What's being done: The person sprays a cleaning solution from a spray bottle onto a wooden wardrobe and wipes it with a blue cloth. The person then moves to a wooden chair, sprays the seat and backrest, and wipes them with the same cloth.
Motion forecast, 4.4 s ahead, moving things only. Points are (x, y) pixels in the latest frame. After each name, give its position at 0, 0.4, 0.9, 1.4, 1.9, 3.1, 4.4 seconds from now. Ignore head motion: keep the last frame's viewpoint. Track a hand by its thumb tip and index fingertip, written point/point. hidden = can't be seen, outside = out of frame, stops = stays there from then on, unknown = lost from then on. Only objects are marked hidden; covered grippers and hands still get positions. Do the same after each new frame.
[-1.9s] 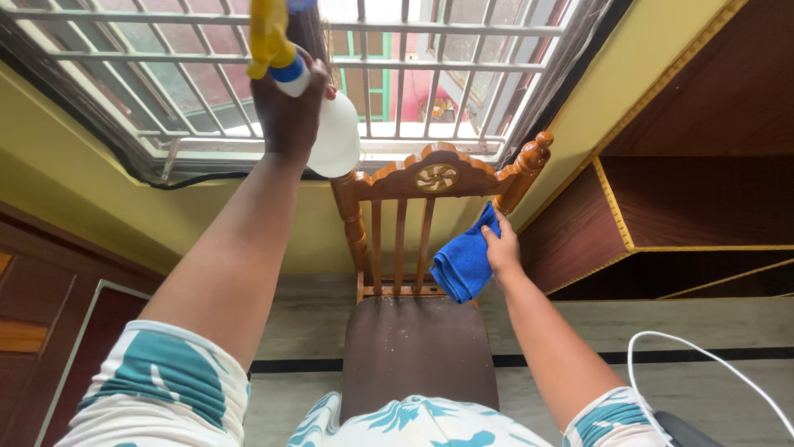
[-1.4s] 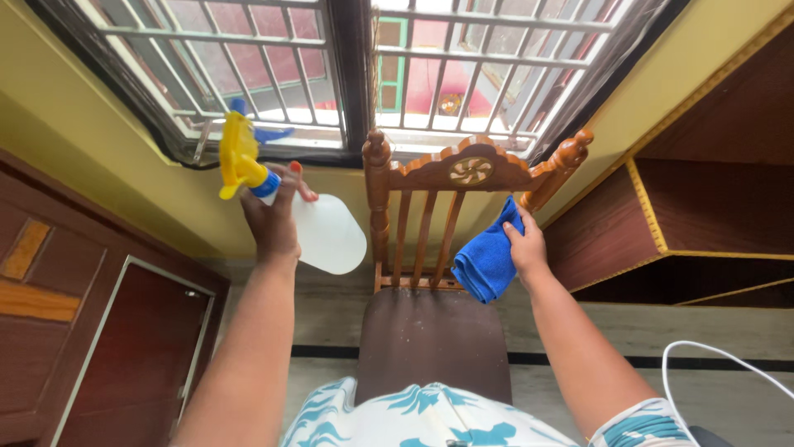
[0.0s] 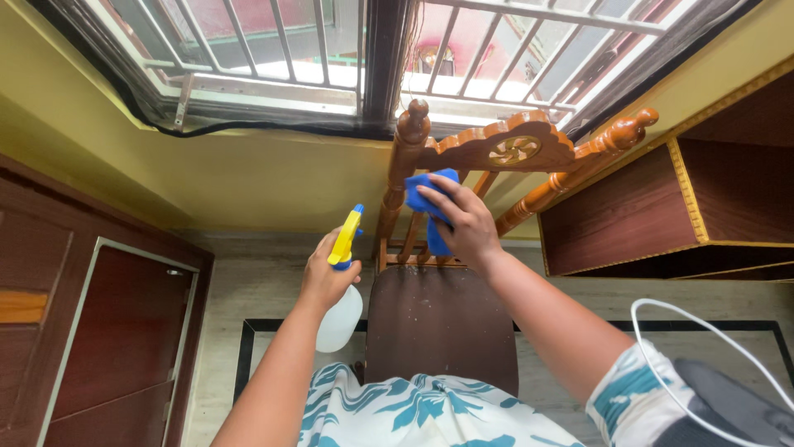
white spray bottle with yellow and blue trigger: (340, 283) (316, 298) (317, 301) (321, 299) (324, 300) (360, 313) (389, 301)
blue cloth: (433, 206) (403, 168) (415, 166) (405, 217) (415, 217) (463, 283) (418, 226)
left hand: (358, 262)/(349, 227) (331, 275)/(318, 241) (329, 282)/(320, 248) (334, 283)/(325, 248) (336, 284)/(324, 249) (380, 293)/(373, 262) (398, 295)/(392, 269)
right hand: (435, 218)/(421, 188) (387, 178)/(374, 146) (424, 172)/(413, 145) (409, 215)/(396, 196) (417, 212)/(405, 192) (470, 268)/(473, 247) (421, 238)/(408, 219)

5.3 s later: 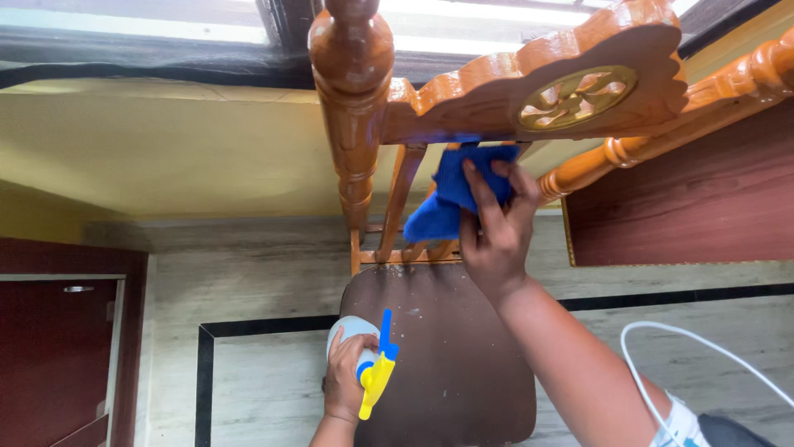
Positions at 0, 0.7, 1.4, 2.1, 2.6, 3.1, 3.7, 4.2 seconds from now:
white spray bottle with yellow and blue trigger: (365, 360) (374, 365) (374, 368) (374, 367) (377, 363) (377, 368) (376, 375) (374, 378)
blue cloth: (459, 191) (440, 244) (436, 225) (485, 234) (498, 190) (467, 243) (511, 327) (432, 303)
left hand: (389, 360)/(376, 345) (385, 360)/(373, 339) (381, 368)/(369, 328) (380, 369)/(372, 326) (386, 368)/(376, 322) (379, 370)/(377, 326) (382, 371)/(375, 332) (380, 369)/(373, 335)
right hand: (472, 207)/(468, 168) (435, 255)/(415, 217) (447, 233)/(431, 202) (499, 245)/(492, 215) (499, 206)/(498, 163) (471, 253)/(465, 220) (515, 314)/(517, 291) (402, 301)/(410, 271)

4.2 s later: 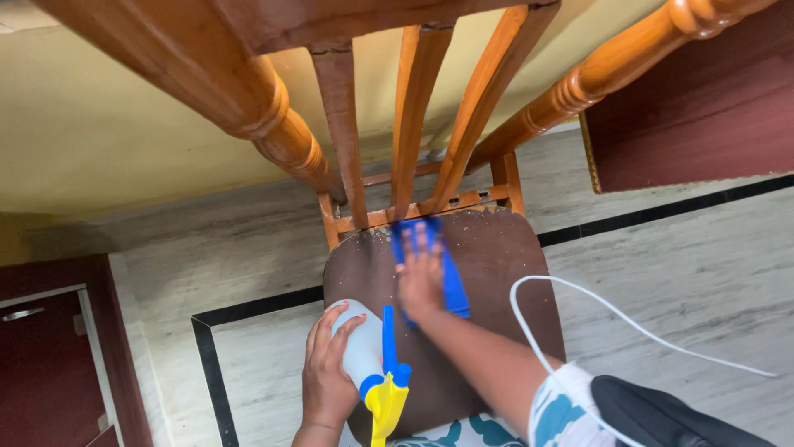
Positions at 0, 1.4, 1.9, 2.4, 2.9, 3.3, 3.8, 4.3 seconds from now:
white spray bottle with yellow and blue trigger: (370, 368) (360, 396) hidden hidden hidden hidden outside outside
blue cloth: (433, 264) (618, 325) (763, 275) outside outside outside outside outside
left hand: (376, 355)/(361, 319) (383, 392)/(357, 356) unknown
right hand: (400, 266)/(403, 232) (619, 307)/(583, 276) (755, 243)/(743, 188) outside outside outside outside outside

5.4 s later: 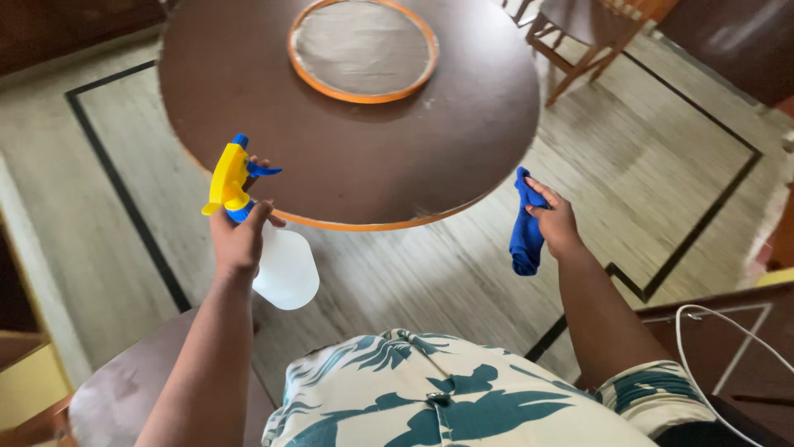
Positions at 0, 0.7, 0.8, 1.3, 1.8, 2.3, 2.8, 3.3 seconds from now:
white spray bottle with yellow and blue trigger: (264, 236) (461, 154) (483, 149) (591, 137) (668, 118) (686, 100) (679, 66) (765, 20)
blue cloth: (526, 225) (717, 240) (753, 244) outside outside outside outside outside
left hand: (269, 206)/(255, 169) (478, 133)/(475, 100) (504, 124)/(504, 92) (626, 102)/(625, 77) (702, 84)/(712, 53) (719, 65)/(724, 37) (708, 30)/(705, 3) outside
right hand: (526, 209)/(527, 180) (733, 225)/(758, 197) (770, 228)/outside outside outside outside outside outside

